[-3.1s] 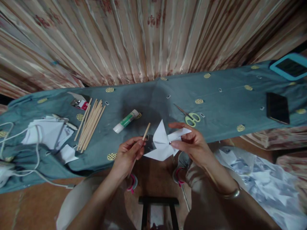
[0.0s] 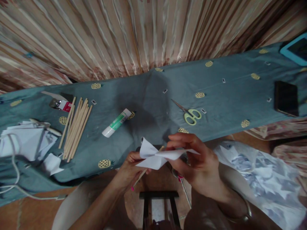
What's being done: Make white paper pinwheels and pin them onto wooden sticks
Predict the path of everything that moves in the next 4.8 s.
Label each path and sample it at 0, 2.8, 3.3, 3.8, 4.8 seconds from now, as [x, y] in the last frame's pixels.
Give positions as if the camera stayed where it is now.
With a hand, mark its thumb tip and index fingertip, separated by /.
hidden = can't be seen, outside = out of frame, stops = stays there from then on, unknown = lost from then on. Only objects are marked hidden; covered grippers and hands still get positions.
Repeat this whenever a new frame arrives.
white paper pinwheel: [160, 155] hidden [148, 149] [134, 97] [148, 90]
wooden stick: [146, 169] [149, 185] [146, 187] [140, 140] [149, 127]
left hand: [156, 168]/[151, 163] [153, 170]/[152, 164] [150, 172]/[148, 164] [141, 123]/[138, 122] [151, 118]/[151, 116]

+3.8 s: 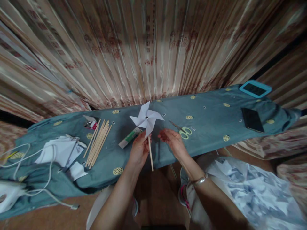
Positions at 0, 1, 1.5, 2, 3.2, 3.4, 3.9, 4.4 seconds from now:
white paper pinwheel: [147, 118] [154, 114] [151, 117] [160, 121] [150, 115] [152, 115] [156, 113] [163, 118]
wooden stick: [150, 146] [155, 138] [157, 139] [161, 143] [154, 137] [155, 138] [156, 136] [160, 140]
left hand: [151, 133]/[148, 134] [157, 131]/[156, 131] [158, 133]/[156, 133] [164, 137]/[161, 138] [156, 132]/[154, 131] [156, 133]/[154, 132] [158, 136]/[155, 134] [163, 140]/[160, 138]
right hand: [164, 129]/[161, 134] [151, 136]/[154, 141] [168, 126]/[168, 131] [173, 120]/[173, 121] [155, 144]/[156, 145] [154, 145]/[155, 145] [153, 143]/[157, 146] [176, 119]/[172, 120]

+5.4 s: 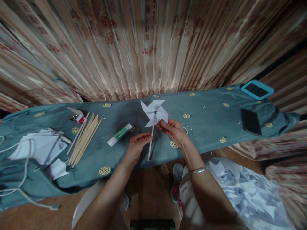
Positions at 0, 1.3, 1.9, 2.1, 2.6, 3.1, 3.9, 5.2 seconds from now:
white paper pinwheel: [155, 113] [157, 113] [157, 113] [157, 113] [156, 113] [156, 113] [158, 114] [161, 116]
right hand: [162, 122]/[160, 123] [167, 118]/[167, 122] [165, 120]/[164, 122] [165, 120]/[164, 122] [160, 123]/[159, 126] [176, 115]/[174, 116] [167, 119]/[166, 121] [178, 111]/[169, 117]

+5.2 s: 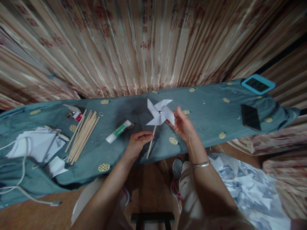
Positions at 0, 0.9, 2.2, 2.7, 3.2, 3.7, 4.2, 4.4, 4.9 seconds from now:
white paper pinwheel: [160, 112] [159, 111] [158, 111] [154, 109] [153, 108] [153, 108] [151, 107] [155, 109] [154, 109]
wooden stick: [153, 135] [153, 135] [151, 135] [150, 133] stops
left hand: [156, 137]/[153, 134] [155, 137]/[154, 134] [154, 136]/[152, 134] [152, 134]/[150, 132] stops
right hand: [177, 106]/[168, 113] [168, 113]/[166, 115] [170, 113]/[170, 114] [165, 116]/[166, 117] [163, 117]/[163, 119] [159, 120]/[159, 122] [169, 114]/[168, 118] [176, 110]/[177, 111] [165, 115]/[167, 117]

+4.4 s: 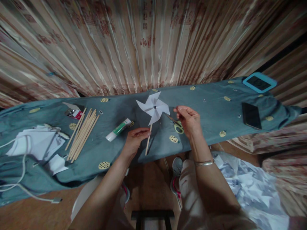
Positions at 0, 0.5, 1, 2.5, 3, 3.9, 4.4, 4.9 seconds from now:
right hand: [177, 108]/[177, 109] [165, 113]/[167, 115] [160, 117]/[162, 119] [176, 106]/[175, 110] [171, 109]/[172, 111] [163, 114]/[164, 117] [159, 117]/[161, 119] [155, 118]/[158, 122]

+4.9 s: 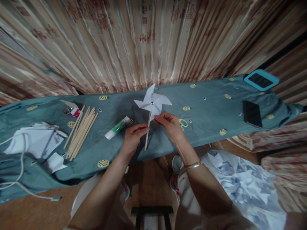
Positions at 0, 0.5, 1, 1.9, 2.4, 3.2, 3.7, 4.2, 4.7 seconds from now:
white paper pinwheel: [153, 103] [151, 103] [155, 105] [153, 105] [160, 112] [160, 112] [158, 110] [159, 112] [157, 118]
wooden stick: [148, 127] [148, 127] [148, 130] [147, 129] [150, 133] [147, 128] [144, 124] [142, 124] [140, 125]
left hand: [151, 129]/[148, 126] [150, 128]/[147, 126] [151, 131]/[148, 129] [150, 130]/[148, 128] [152, 135]/[150, 133] [147, 131]/[147, 129] [145, 126]/[147, 126] [143, 126]/[146, 125] [141, 125]/[144, 124]
right hand: [154, 116]/[157, 120] [153, 117]/[154, 121] [179, 103]/[177, 109] [165, 109]/[166, 114] [168, 109]/[165, 112] [161, 113]/[162, 110] [158, 110]/[160, 108] [160, 112]/[161, 110] [156, 118]/[156, 114]

